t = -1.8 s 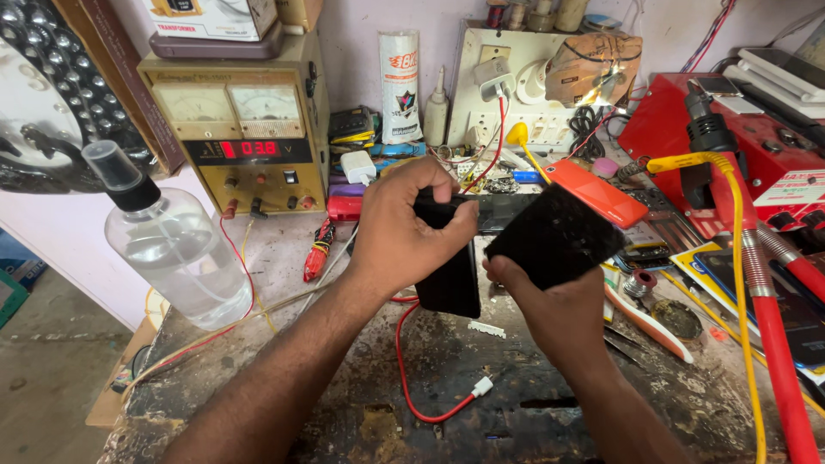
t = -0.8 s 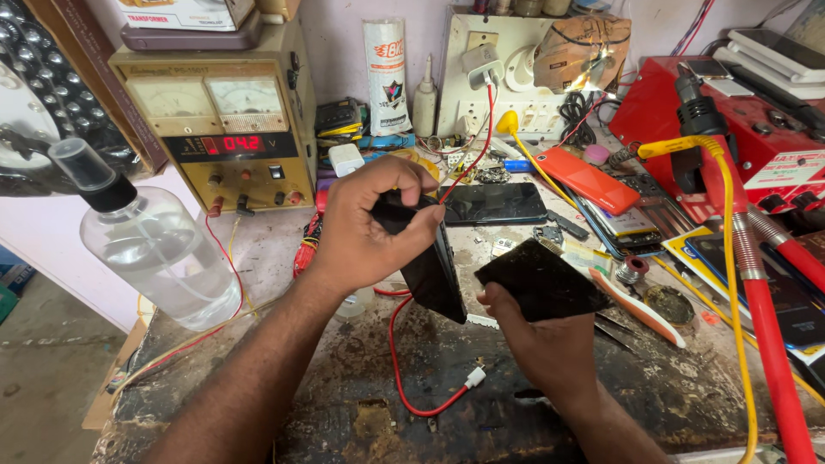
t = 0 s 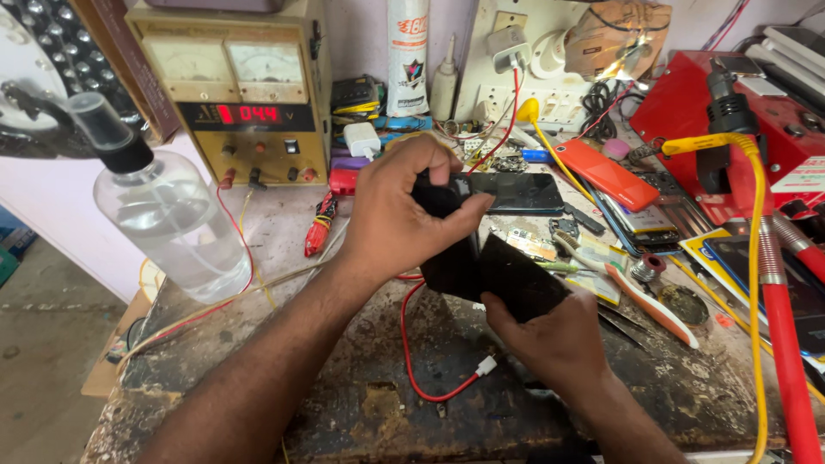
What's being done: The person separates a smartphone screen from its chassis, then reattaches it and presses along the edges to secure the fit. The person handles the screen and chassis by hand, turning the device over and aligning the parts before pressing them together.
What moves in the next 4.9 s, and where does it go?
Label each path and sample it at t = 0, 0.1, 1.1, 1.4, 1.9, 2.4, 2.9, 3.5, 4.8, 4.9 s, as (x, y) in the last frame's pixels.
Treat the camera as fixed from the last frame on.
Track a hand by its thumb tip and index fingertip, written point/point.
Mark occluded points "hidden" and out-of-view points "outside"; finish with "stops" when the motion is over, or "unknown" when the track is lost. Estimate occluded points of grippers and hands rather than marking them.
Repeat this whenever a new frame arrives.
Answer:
cracked black phone screen: (522, 278) (523, 280) (530, 276) (529, 255) (601, 233) (616, 243) (604, 224) (573, 238) (569, 241) (566, 241)
display panel with orange flex cable: (450, 251) (448, 254) (448, 256) (447, 239) (493, 214) (484, 203) (477, 196) (460, 206) stops
phone chassis with gray metal plate: (454, 247) (452, 250) (449, 253) (449, 236) (490, 214) (481, 203) (474, 196) (458, 206) stops
left hand: (482, 200)/(434, 182) (482, 199)/(433, 182) (486, 197)/(439, 183) (469, 164)/(433, 168) (425, 142)/(476, 136) (390, 149)/(446, 106) (404, 151)/(510, 152) (394, 147)/(497, 181) (390, 152)/(500, 175) (388, 151)/(502, 172)
right hand: (487, 304)/(495, 285) (485, 302)/(494, 281) (486, 302)/(498, 275) (481, 290)/(494, 282) (539, 275)/(553, 241) (536, 279)/(555, 254) (533, 270)/(544, 228) (517, 276)/(523, 252) (518, 282)/(512, 257) (517, 282)/(511, 259)

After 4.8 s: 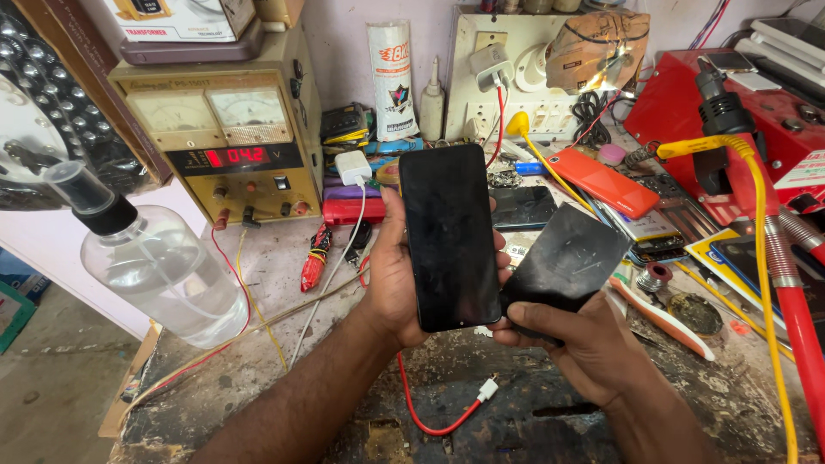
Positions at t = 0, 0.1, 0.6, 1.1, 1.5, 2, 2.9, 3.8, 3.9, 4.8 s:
display panel with orange flex cable: (450, 237) (448, 238) (447, 233) (437, 227) (442, 230) (439, 229) (435, 234) (450, 236) (453, 237) (465, 245)
phone chassis with gray metal plate: (449, 237) (447, 238) (445, 233) (434, 228) (439, 231) (436, 230) (433, 234) (447, 237) (449, 238) (460, 244)
left hand: (375, 189)/(488, 202) (373, 189)/(490, 199) (368, 188)/(482, 193) (352, 199)/(464, 196) (355, 196)/(469, 191) (353, 198)/(467, 190) (349, 195)/(464, 186) (387, 180)/(491, 197) (388, 180)/(492, 197) (404, 188)/(498, 212)
right hand: (516, 309)/(509, 282) (516, 309)/(509, 284) (522, 303)/(512, 277) (526, 288)/(521, 280) (522, 294)/(517, 281) (523, 293)/(516, 281) (526, 291)/(516, 279) (523, 311)/(507, 284) (516, 311)/(505, 290) (518, 332)/(518, 314)

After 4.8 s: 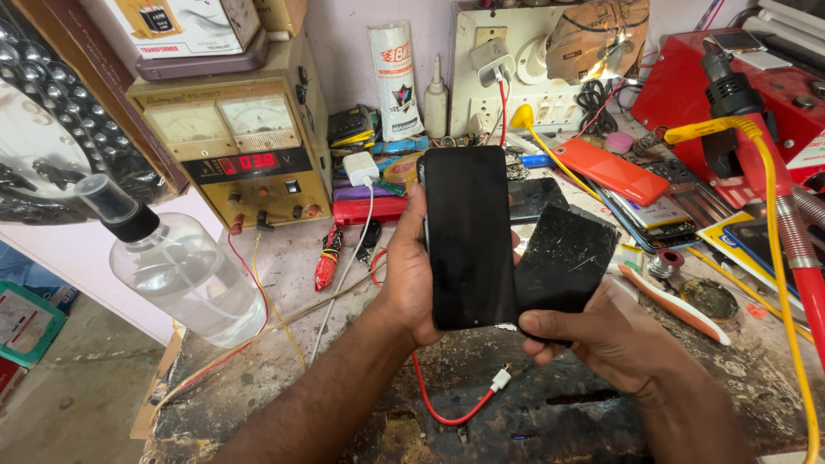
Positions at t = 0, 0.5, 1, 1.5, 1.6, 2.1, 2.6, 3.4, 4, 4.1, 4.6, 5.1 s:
cracked black phone screen: (563, 264) (562, 255) (559, 259) (558, 262) (553, 264) (541, 281) (539, 295) (536, 317) stops
display panel with orange flex cable: (469, 237) (450, 228) (455, 231) (458, 229) (448, 225) (432, 208) (483, 213) (625, 246) (637, 255) (645, 257) (715, 269) (656, 255)
phone chassis with gray metal plate: (464, 237) (445, 230) (450, 233) (452, 231) (443, 226) (427, 213) (462, 219) (461, 207) (393, 182) (387, 182) (473, 267) (496, 295)
left hand: (406, 184)/(500, 204) (382, 181)/(477, 200) (390, 180)/(480, 203) (394, 175)/(484, 200) (383, 170)/(480, 194) (364, 167)/(452, 167) (482, 231)/(492, 195) (487, 293)/(463, 157) (339, 180)/(395, 134) (323, 172)/(392, 136) (475, 232)/(484, 239) (503, 271)/(475, 244)
right hand: (526, 321)/(526, 304) (536, 294)/(522, 283) (532, 301)/(529, 289) (536, 303)/(531, 289) (533, 304)/(530, 296) (521, 311)/(542, 276) (481, 308)/(498, 225) (542, 306)/(559, 214) (568, 302)/(591, 206) (572, 302)/(594, 204) (649, 310)/(674, 209) (593, 289)/(616, 207)

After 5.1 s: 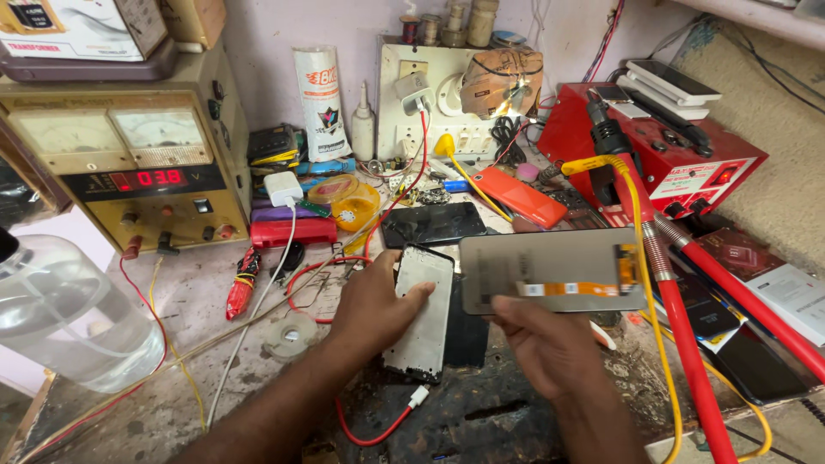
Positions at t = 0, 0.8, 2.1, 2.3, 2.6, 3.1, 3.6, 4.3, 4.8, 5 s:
display panel with orange flex cable: (552, 272) (450, 268) (385, 153) (384, 163) (389, 195) (406, 217) (408, 223) (403, 164) (436, 204) (413, 234)
phone chassis with gray metal plate: (419, 314) (389, 335) stops
left hand: (426, 291)/(399, 265) (381, 224)/(391, 219) (345, 232)/(319, 135) (348, 234)/(324, 142) (346, 227)/(310, 157) (360, 225)/(344, 173) (358, 228)/(393, 202) (349, 232)/(350, 164) (395, 262)/(405, 218) (349, 231)/(366, 195)
right hand: (502, 304)/(520, 230) (543, 283)/(503, 269) (431, 274)/(447, 176) (431, 277)/(446, 183) (435, 271)/(440, 202) (446, 256)/(447, 213) (448, 255)/(450, 218) (444, 273)/(456, 215) (457, 250)/(473, 198) (453, 264)/(457, 229)

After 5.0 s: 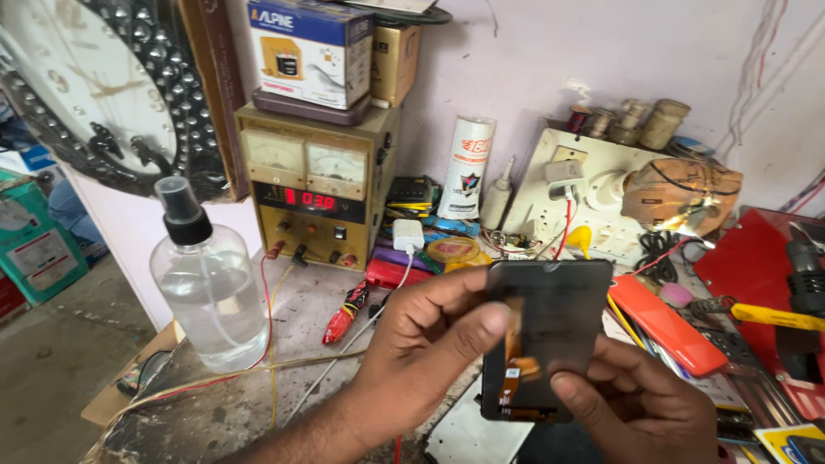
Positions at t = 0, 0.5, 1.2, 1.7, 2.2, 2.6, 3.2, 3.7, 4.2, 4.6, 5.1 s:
display panel with orange flex cable: (544, 339) (506, 365) (529, 375) (534, 381) (535, 382) (555, 379) (535, 388) (530, 389) (540, 375) (618, 331) (623, 343)
left hand: (495, 324)/(519, 291) (501, 333)/(518, 294) (471, 315)/(474, 311) (481, 308)/(480, 323) (467, 313)/(465, 298) (438, 258)/(429, 288) (488, 316)/(497, 314) (478, 322)/(482, 309) (467, 303)/(460, 291) (419, 271)/(422, 269) (502, 373)/(494, 367)
right hand: (572, 383)/(586, 345) (556, 400)/(567, 358) (591, 395)/(588, 350) (602, 394)/(601, 349) (599, 393)/(593, 353) (622, 394)/(614, 351) (616, 399)/(605, 357) (596, 396)/(587, 354) (576, 394)/(567, 352) (667, 348)/(664, 317) (637, 346)/(641, 324)

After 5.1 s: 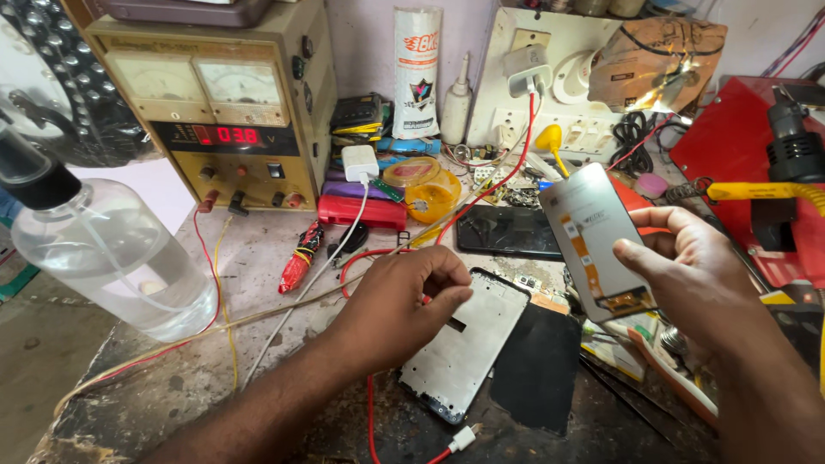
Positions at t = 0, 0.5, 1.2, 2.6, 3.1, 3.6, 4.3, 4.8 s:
display panel with orange flex cable: (598, 242) (569, 216) (555, 260) (524, 230) stops
phone chassis with gray metal plate: (464, 345) (464, 345) (478, 324) (495, 267) (489, 261) (478, 252) (459, 254) (458, 323)
left hand: (469, 293)/(462, 287) (462, 292)/(455, 287) (479, 330)/(472, 287) (446, 235)/(446, 162) (438, 244)/(437, 151) (425, 231)/(411, 127) (446, 262)/(376, 122) (463, 307)/(418, 221)
right hand: (616, 243)/(620, 219) (597, 241)/(607, 211) (574, 263)/(585, 239) (557, 306)/(544, 288) (542, 305)/(526, 298) (559, 296)/(537, 276) (548, 320)/(511, 296) (572, 254)/(597, 240)

